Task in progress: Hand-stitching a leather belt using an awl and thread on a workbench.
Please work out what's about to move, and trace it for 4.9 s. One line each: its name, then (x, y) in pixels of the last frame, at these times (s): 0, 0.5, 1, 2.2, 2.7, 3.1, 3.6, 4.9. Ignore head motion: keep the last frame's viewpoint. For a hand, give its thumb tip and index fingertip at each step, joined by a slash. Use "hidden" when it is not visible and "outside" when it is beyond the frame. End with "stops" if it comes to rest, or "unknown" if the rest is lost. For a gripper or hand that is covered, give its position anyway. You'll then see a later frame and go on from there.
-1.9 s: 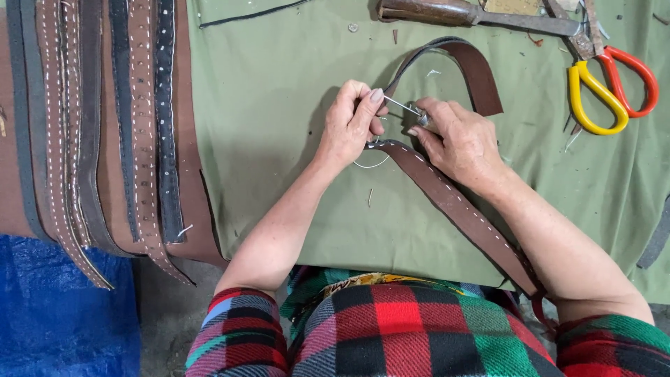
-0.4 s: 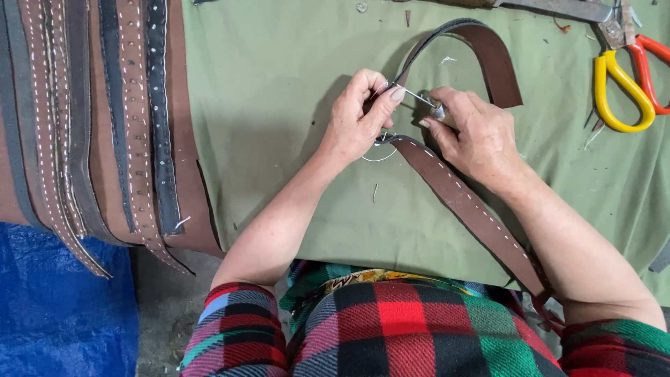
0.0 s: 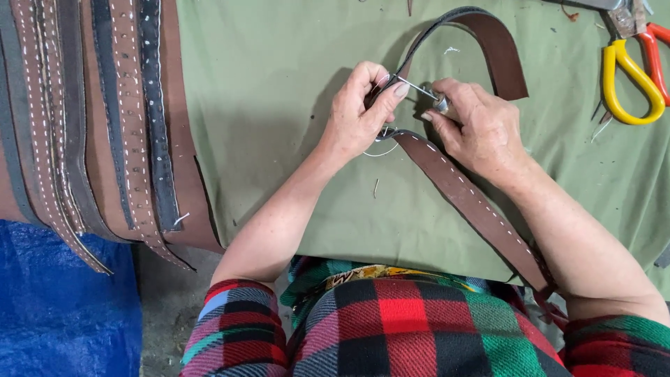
awl with wooden handle: (441, 103) (441, 102) (442, 102) (447, 106) (443, 120) (441, 113) (465, 112) (487, 98)
white thread: (381, 154) (382, 153) (383, 152) (387, 140) (380, 146) (375, 146) (381, 148) (377, 73)
left hand: (402, 87)/(382, 95) (404, 91)/(383, 95) (406, 92)/(384, 95) (405, 96)/(394, 96) (390, 92)/(394, 86) (393, 81)/(392, 90) (397, 93)/(403, 72) (412, 110)/(416, 79)
right hand: (430, 110)/(437, 89) (431, 110)/(436, 88) (428, 109)/(436, 88) (432, 103)/(437, 91) (431, 135)/(423, 118) (437, 125)/(424, 115) (441, 126)/(451, 96) (455, 105)/(484, 52)

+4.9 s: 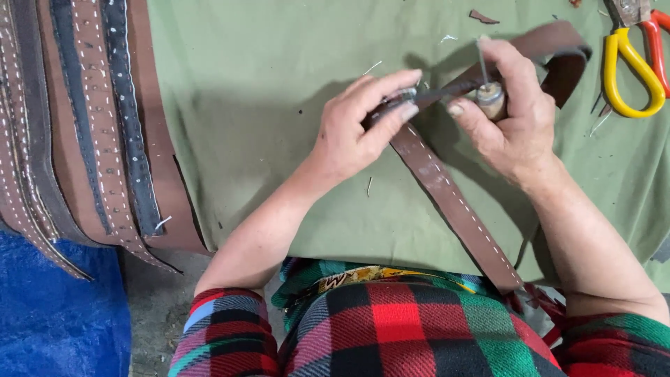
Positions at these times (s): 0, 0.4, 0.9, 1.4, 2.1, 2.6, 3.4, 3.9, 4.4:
brown leather belt strip, partly stitched: (401, 134) (378, 138) (381, 138) (386, 151) (413, 176) (418, 174) (421, 183) (420, 189) (424, 156)
awl with wooden handle: (489, 95) (434, 91) (432, 95) (426, 121) hidden hidden hidden hidden hidden
white thread: (372, 68) (362, 158) (364, 157) hidden hidden (345, 105) (340, 101) (337, 108) (344, 75)
left hand: (410, 108)/(414, 75) (384, 83)/(397, 60) (384, 86)/(400, 60) (398, 93)/(394, 80) (448, 110)/(467, 108) (449, 121)/(458, 122) (453, 121)/(459, 129) (458, 110)/(468, 118) (465, 80)/(473, 84)
right hand: (455, 102)/(487, 45) (440, 120)/(436, 81) (436, 122)/(430, 83) (420, 139)/(411, 104) (476, 103)/(450, 97) (477, 85)/(453, 121) (492, 79)/(452, 135) (489, 64)/(430, 69) (499, 50)/(444, 47)

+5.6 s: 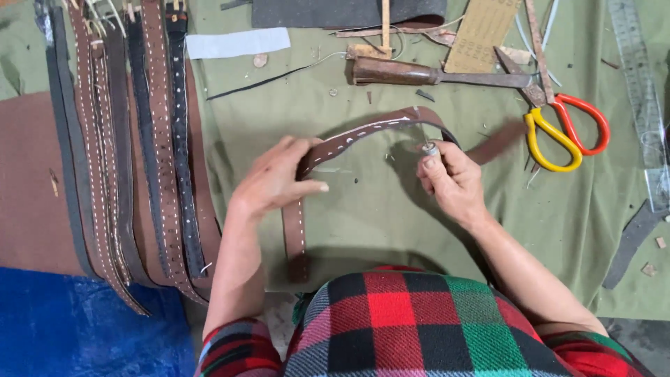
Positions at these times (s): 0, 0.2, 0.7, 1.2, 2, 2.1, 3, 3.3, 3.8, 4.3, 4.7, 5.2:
brown leather belt strip, partly stitched: (351, 136) (361, 129) (391, 135) (375, 145) (381, 141) (381, 143) (371, 155) (385, 145) stops
awl with wooden handle: (430, 150) (427, 155) (426, 159) (419, 167) (421, 163) (417, 164) (412, 173) (415, 169) (418, 163) stops
white thread: (331, 171) (331, 171) (390, 134) (385, 136) (390, 133) (390, 134) (378, 136) (383, 135) (391, 134) stops
left hand: (322, 190)/(320, 143) (336, 140)/(339, 115) (379, 130)/(389, 128) (376, 124)/(378, 121) (383, 129)/(382, 128) (382, 126)/(381, 125) (382, 109)/(384, 109) (399, 126)/(406, 121) (392, 147)/(382, 129) (385, 140)/(389, 136) (377, 140)/(394, 133) (397, 139)/(394, 135)
right hand: (429, 156)/(420, 154) (423, 162)/(417, 159) (423, 170)/(420, 158) (415, 177)/(415, 164) (418, 174)/(412, 169) (417, 177)/(412, 171) (407, 182)/(404, 172) (412, 174)/(411, 170) (416, 173)/(411, 170) (420, 169)/(411, 180) stops

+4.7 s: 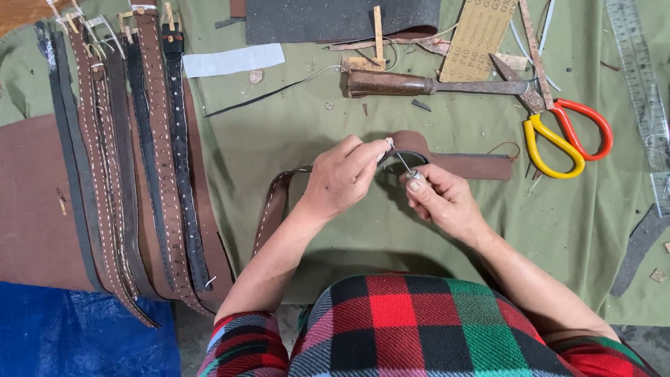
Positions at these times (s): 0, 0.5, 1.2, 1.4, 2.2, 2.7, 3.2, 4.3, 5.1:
brown leather belt strip, partly stitched: (381, 157) (380, 153) (375, 153) (371, 154) (371, 152) (365, 150) (356, 154) (330, 162) (324, 168)
white thread: (388, 142) (389, 143) (384, 142) (380, 142) (378, 140) (374, 138) (376, 140) (375, 143) (394, 166)
left hand: (372, 153)/(388, 146) (393, 152)/(389, 147) (387, 147)/(380, 150) (383, 148)/(377, 151) (380, 146)/(374, 149) (374, 145)/(372, 141) (377, 149)/(377, 136) (376, 150)/(375, 141) (390, 173)/(393, 162)
right hand: (412, 182)/(406, 190) (413, 181)/(406, 190) (421, 184)/(403, 193) (405, 191)/(412, 168) (409, 187)/(407, 200) (402, 187)/(402, 187) (400, 187)/(399, 184) (396, 186)/(398, 174) (407, 147)/(394, 131)

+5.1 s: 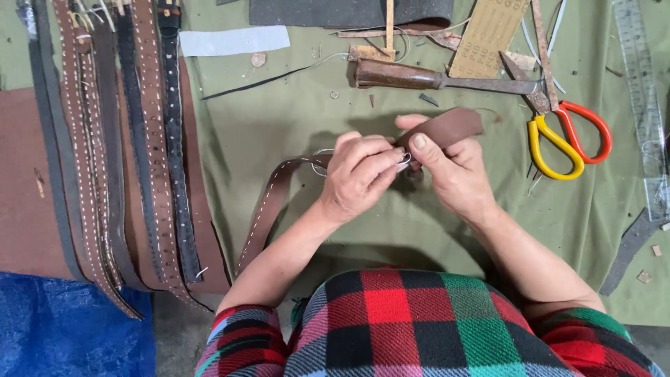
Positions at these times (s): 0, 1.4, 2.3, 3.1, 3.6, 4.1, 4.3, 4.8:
brown leather belt strip, partly stitched: (331, 158) (364, 164) (359, 185) (355, 188) stops
awl with wooden handle: (412, 163) (395, 159) stops
white thread: (404, 159) (388, 152) (367, 162) (361, 150) (360, 149) (361, 150) (362, 150) (367, 148)
left hand: (399, 166)/(403, 154) (374, 137)/(383, 141) (382, 146)/(380, 141) (361, 134)/(358, 135) (365, 133)/(361, 133) (363, 130)/(360, 133) (360, 128)/(359, 130) (366, 130)/(361, 125)
right hand: (418, 140)/(404, 123) (393, 168)/(387, 153) (394, 171)/(385, 168) (382, 173)/(383, 180) (378, 176)/(383, 186) (381, 173)/(384, 181) (384, 173)/(384, 178) (387, 174)/(384, 171)

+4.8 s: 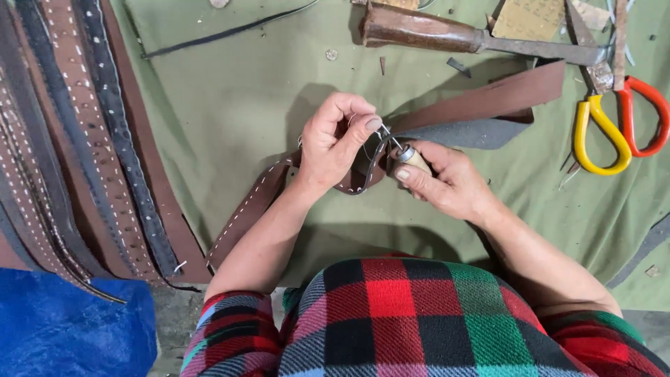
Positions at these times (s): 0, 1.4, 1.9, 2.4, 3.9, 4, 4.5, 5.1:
white thread: (377, 140) (370, 137) (369, 137) (373, 129) (370, 127) (372, 131) (358, 122) (381, 113)
left hand: (377, 116)/(370, 107) (356, 105)/(364, 101) (357, 108)/(363, 102) (365, 114)/(367, 105) (362, 108)/(368, 105) (369, 109)/(373, 106) (332, 114)/(338, 124) (378, 116)/(384, 117)
right hand: (400, 170)/(394, 163) (412, 168)/(397, 160) (409, 163)/(389, 162) (405, 164)/(411, 138) (408, 162)/(414, 139) stops

